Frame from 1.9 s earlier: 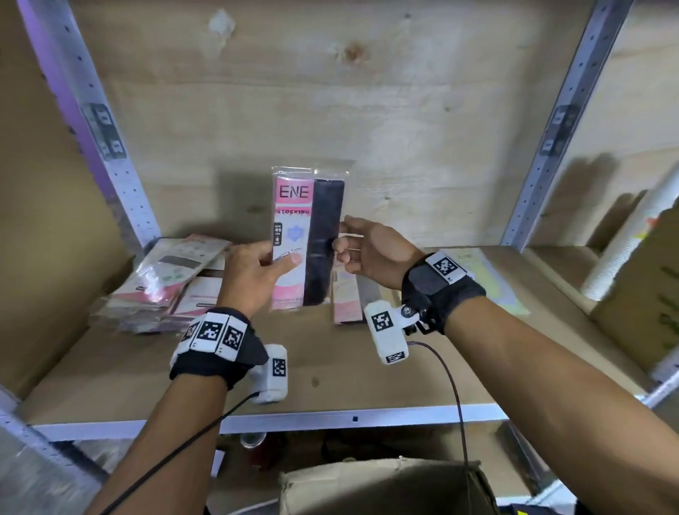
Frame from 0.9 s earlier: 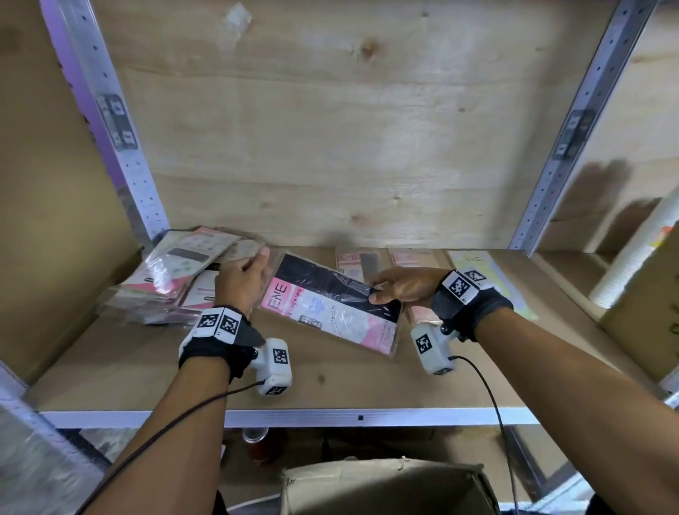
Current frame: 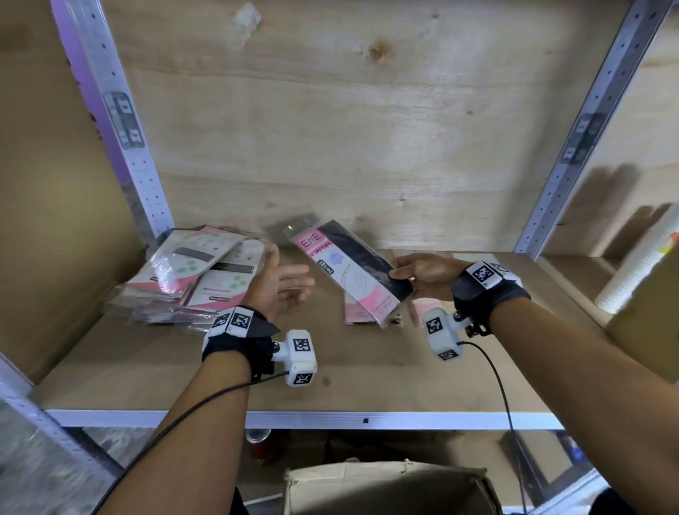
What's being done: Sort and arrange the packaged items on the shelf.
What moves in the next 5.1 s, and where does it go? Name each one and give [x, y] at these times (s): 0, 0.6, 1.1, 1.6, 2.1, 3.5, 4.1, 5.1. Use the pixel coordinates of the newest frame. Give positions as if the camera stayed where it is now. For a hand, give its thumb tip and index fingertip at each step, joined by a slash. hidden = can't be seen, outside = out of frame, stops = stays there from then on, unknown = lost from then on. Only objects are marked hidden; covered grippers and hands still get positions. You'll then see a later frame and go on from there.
black stockings packet with pink label: [350, 269] [350, 258] [369, 276] stops
beige stockings packet with pink label: [226, 276] [226, 276] [226, 276] [226, 276] [226, 276] [205, 284] [290, 243] [361, 310]
left hand: [276, 245]/[308, 272] [341, 283]/[331, 272] [350, 305]/[347, 295] [351, 311]/[346, 300] [323, 272]/[306, 266] [203, 287]/[208, 277] [268, 251]/[261, 255] [308, 239]/[294, 244]
right hand: [391, 276]/[384, 280] [360, 285]/[370, 282] [380, 295]/[392, 294] [379, 304]/[396, 299] [376, 279]/[391, 270] [270, 296]/[270, 294] [325, 227]/[314, 238] [377, 313]/[367, 307]

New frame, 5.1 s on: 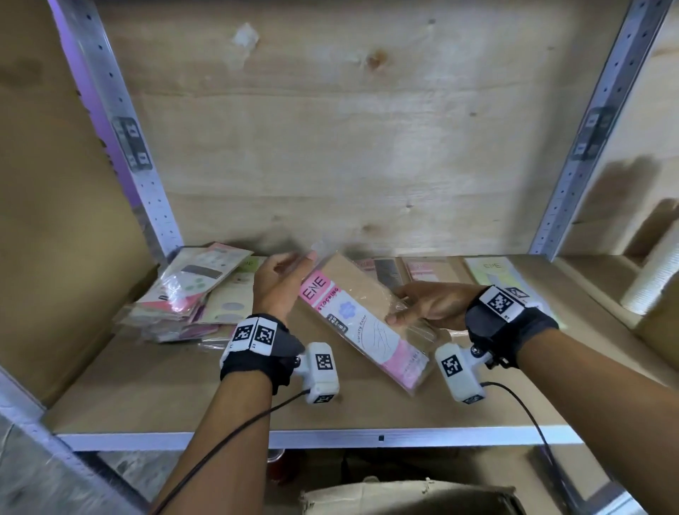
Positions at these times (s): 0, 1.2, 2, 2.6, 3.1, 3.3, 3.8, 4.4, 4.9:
beige stockings packet with pink label: [366, 322] [367, 305] [327, 267] [325, 264] [325, 259] [326, 259] [342, 260] [340, 267] [352, 272]
left hand: [313, 250]/[300, 256] [275, 250]/[302, 272] [332, 273]/[332, 271] [341, 272]/[337, 265] [363, 289]/[351, 269] [364, 292]/[349, 266] [372, 297]/[359, 269] [367, 299]/[358, 275] [371, 310]/[364, 284]
right hand: [387, 323]/[377, 317] [402, 305]/[401, 303] [398, 281]/[397, 291] [395, 278]/[383, 281] [391, 281]/[379, 281] [390, 298]/[386, 293] [390, 302]/[393, 296] [404, 302]/[403, 296] [409, 303]/[407, 296]

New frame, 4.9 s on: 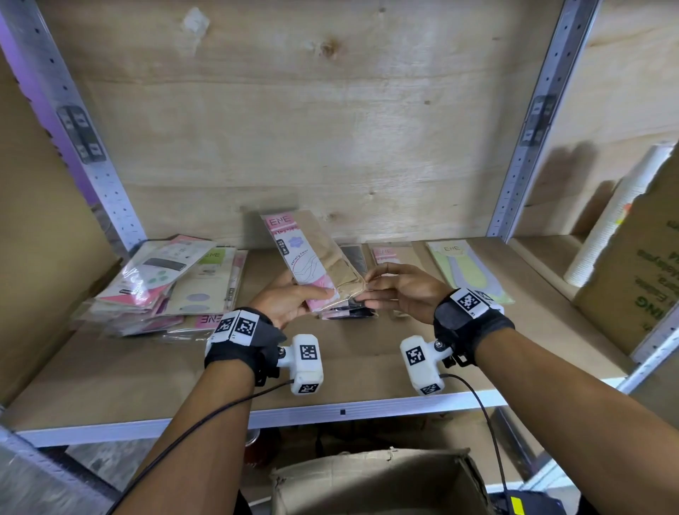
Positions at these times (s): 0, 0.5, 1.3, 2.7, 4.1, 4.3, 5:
beige stockings packet with pink label: [313, 258] [328, 256] [403, 261] [401, 272] stops
green packet with lavender foot socks: [202, 282] [202, 282] [202, 282] [202, 282] [255, 271] [267, 255] [364, 270]
left hand: [333, 294]/[326, 270] [340, 305]/[332, 273] [407, 289]/[384, 277] [327, 264]/[318, 269] [215, 266]/[212, 268] [237, 234]/[243, 244] [333, 243]/[335, 242]
right hand: [368, 286]/[367, 280] [355, 285]/[358, 287] [427, 289]/[432, 283] [390, 263]/[388, 262] [266, 277]/[270, 275] [291, 259]/[286, 246] [402, 266]/[401, 256]

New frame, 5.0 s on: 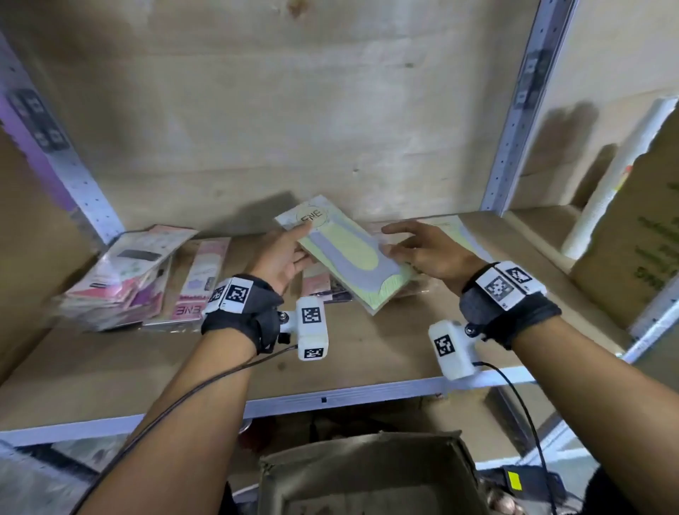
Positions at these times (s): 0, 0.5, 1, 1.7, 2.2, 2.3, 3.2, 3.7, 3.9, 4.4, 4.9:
green packet with lavender foot socks: [345, 253] [390, 237] [439, 223] [458, 245] stops
beige stockings packet with pink label: [192, 281] [192, 281] [192, 281] [192, 281] [192, 281] [192, 281] [192, 281] [192, 281] [188, 285] [214, 282] [275, 301]
left hand: [310, 225]/[312, 224] [380, 238]/[375, 234] [441, 253]/[424, 245] [462, 262]/[435, 248] [464, 266]/[435, 254] [464, 266]/[435, 253] [242, 241]/[245, 243] [143, 263]/[149, 265] [137, 268]/[143, 268] [157, 257]/[159, 257] [225, 253]/[229, 262]
right hand: [382, 246]/[382, 236] [419, 243]/[418, 236] [465, 255]/[460, 230] [487, 261]/[491, 256] [486, 261]/[489, 256] [484, 260]/[488, 257] [341, 262]/[336, 259] [199, 284]/[214, 285] [184, 291]/[216, 274] [232, 269]/[232, 267] [303, 278]/[299, 274]

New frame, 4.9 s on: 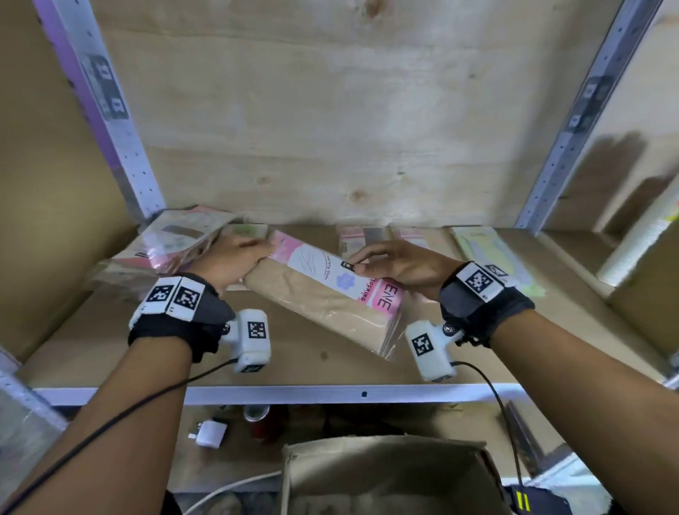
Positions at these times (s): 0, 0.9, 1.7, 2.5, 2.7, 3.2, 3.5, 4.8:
beige stockings packet with pink label: [324, 291] [381, 232] [374, 287] [380, 282] [379, 279] [371, 274] [367, 277] [375, 231]
left hand: [279, 238]/[278, 248] [334, 254]/[337, 250] [316, 220]/[311, 226] [304, 219]/[294, 264] [301, 216]/[296, 258] [293, 209]/[290, 244] [278, 211]/[283, 245] [372, 260]/[363, 244]
right hand: [354, 271]/[348, 267] [419, 229]/[411, 228] [401, 295]/[386, 272] [414, 271]/[414, 264] [414, 266]/[414, 258] [408, 263]/[409, 260] [406, 262]/[402, 262] [403, 262]/[411, 247]

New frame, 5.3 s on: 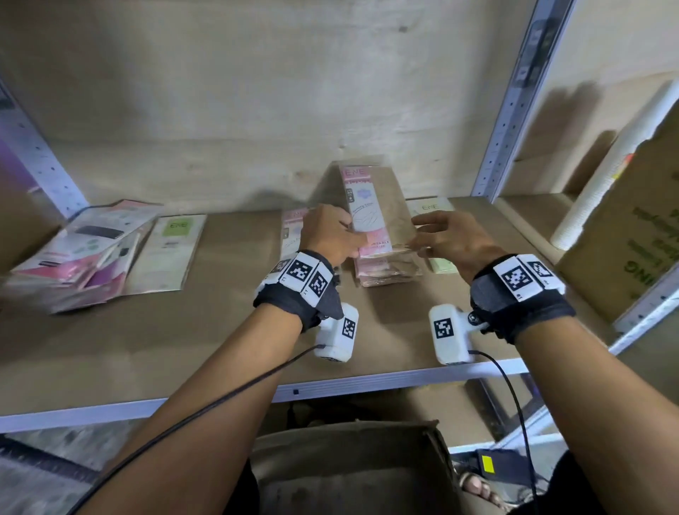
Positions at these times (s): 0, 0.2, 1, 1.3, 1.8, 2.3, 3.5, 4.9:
beige stockings packet with pink label: [377, 209] [380, 221] [381, 238] [367, 228] stops
green packet with pink foot socks: [165, 253] [165, 253] [165, 253] [165, 253] [165, 253] [165, 253] [223, 215] [319, 272]
left hand: [372, 243]/[359, 235] [372, 246]/[356, 239] [370, 254]/[357, 251] [360, 231]/[349, 241] [228, 228]/[231, 237] [85, 257]/[91, 261] [152, 184]/[185, 210] [253, 232]/[250, 237]
right hand: [412, 248]/[412, 227] [412, 256]/[411, 236] [403, 262]/[409, 246] [403, 251]/[416, 226] [346, 252]/[347, 252] [183, 258]/[182, 254] [234, 211]/[227, 203] [356, 265]/[348, 252]

